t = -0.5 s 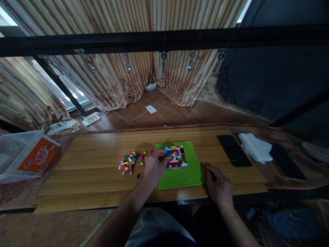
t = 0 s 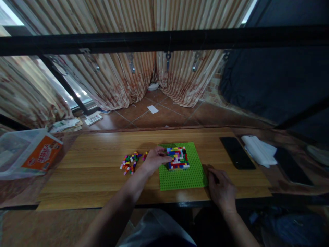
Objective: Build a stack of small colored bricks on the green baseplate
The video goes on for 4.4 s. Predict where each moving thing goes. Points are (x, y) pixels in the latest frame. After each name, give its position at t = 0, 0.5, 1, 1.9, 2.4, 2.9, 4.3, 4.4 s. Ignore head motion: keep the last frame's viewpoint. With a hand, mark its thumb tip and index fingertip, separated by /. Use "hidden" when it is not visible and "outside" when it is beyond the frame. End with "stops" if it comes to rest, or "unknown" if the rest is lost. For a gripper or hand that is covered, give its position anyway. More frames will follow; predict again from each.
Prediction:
left hand: (173, 160)/(168, 153) (158, 165)/(158, 161) (135, 165)/(136, 165) (139, 166)/(142, 167) (154, 165)/(155, 168) (167, 160)/(172, 159) (169, 161)/(171, 149) (168, 157)/(169, 147)

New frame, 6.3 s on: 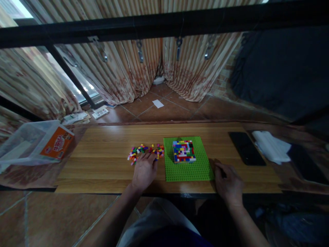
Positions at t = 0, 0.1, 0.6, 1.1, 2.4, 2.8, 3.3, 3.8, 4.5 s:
left hand: (155, 161)/(158, 160) (156, 160)/(160, 159) (169, 157)/(173, 156) (174, 156)/(175, 153) (174, 157)/(173, 158) (175, 156)/(174, 158) (175, 156)/(173, 160) (177, 156)/(175, 158) (175, 151)/(175, 156)

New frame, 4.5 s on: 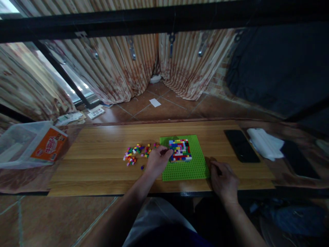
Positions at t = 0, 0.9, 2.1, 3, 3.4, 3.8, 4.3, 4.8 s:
pile of small colored bricks: (138, 154) (138, 154) (148, 159) (142, 158) stops
small toy brick: hidden hidden hidden hidden hidden (153, 158) (154, 161) (176, 149)
left hand: (171, 151)/(171, 155) (158, 151)/(160, 155) (140, 151)/(145, 143) (137, 139)/(140, 136) stops
right hand: (213, 165)/(210, 163) (213, 165)/(212, 163) (152, 152)/(148, 146) (161, 164)/(158, 154) (158, 157)/(155, 158) (155, 156)/(154, 159) (158, 161)/(154, 161) (178, 151)/(177, 150)

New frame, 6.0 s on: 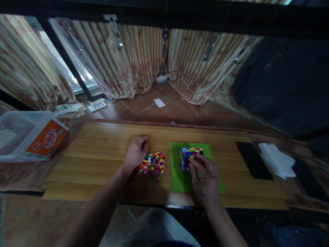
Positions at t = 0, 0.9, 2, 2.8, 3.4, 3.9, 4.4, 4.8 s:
small colored brick: hidden (158, 178) (189, 169) (194, 158) (201, 158) (192, 156) stops
right hand: (191, 165)/(189, 160) (159, 181)/(159, 179) (192, 176)/(188, 168) (197, 161)/(194, 158) (203, 163)/(199, 159) (196, 160)/(191, 157) (192, 158)/(191, 159) (194, 159)/(192, 156)

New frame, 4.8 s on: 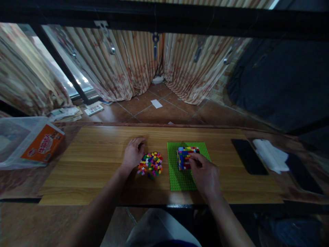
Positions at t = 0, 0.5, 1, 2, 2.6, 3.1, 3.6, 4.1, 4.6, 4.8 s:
small colored brick: hidden hidden hidden (159, 170) (177, 166) (194, 162) (190, 157) stops
right hand: (191, 159)/(188, 155) (192, 158)/(190, 155) (191, 156)/(191, 153) (162, 174)/(157, 172) (166, 178)/(162, 182) (195, 164)/(192, 163) (192, 159)/(188, 158) stops

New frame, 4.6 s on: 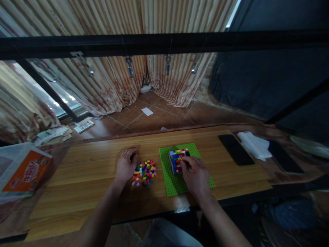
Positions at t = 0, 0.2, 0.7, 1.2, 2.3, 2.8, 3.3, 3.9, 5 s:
small red brick: hidden hidden hidden hidden hidden hidden hidden (155, 177) (182, 158)
right hand: (184, 161)/(181, 159) (183, 161)/(180, 160) (184, 161)/(180, 160) (184, 161)/(181, 158) (167, 174)/(162, 170) (160, 175)/(155, 175) (161, 180)/(154, 176) (160, 179)/(154, 180) (183, 160)/(182, 159)

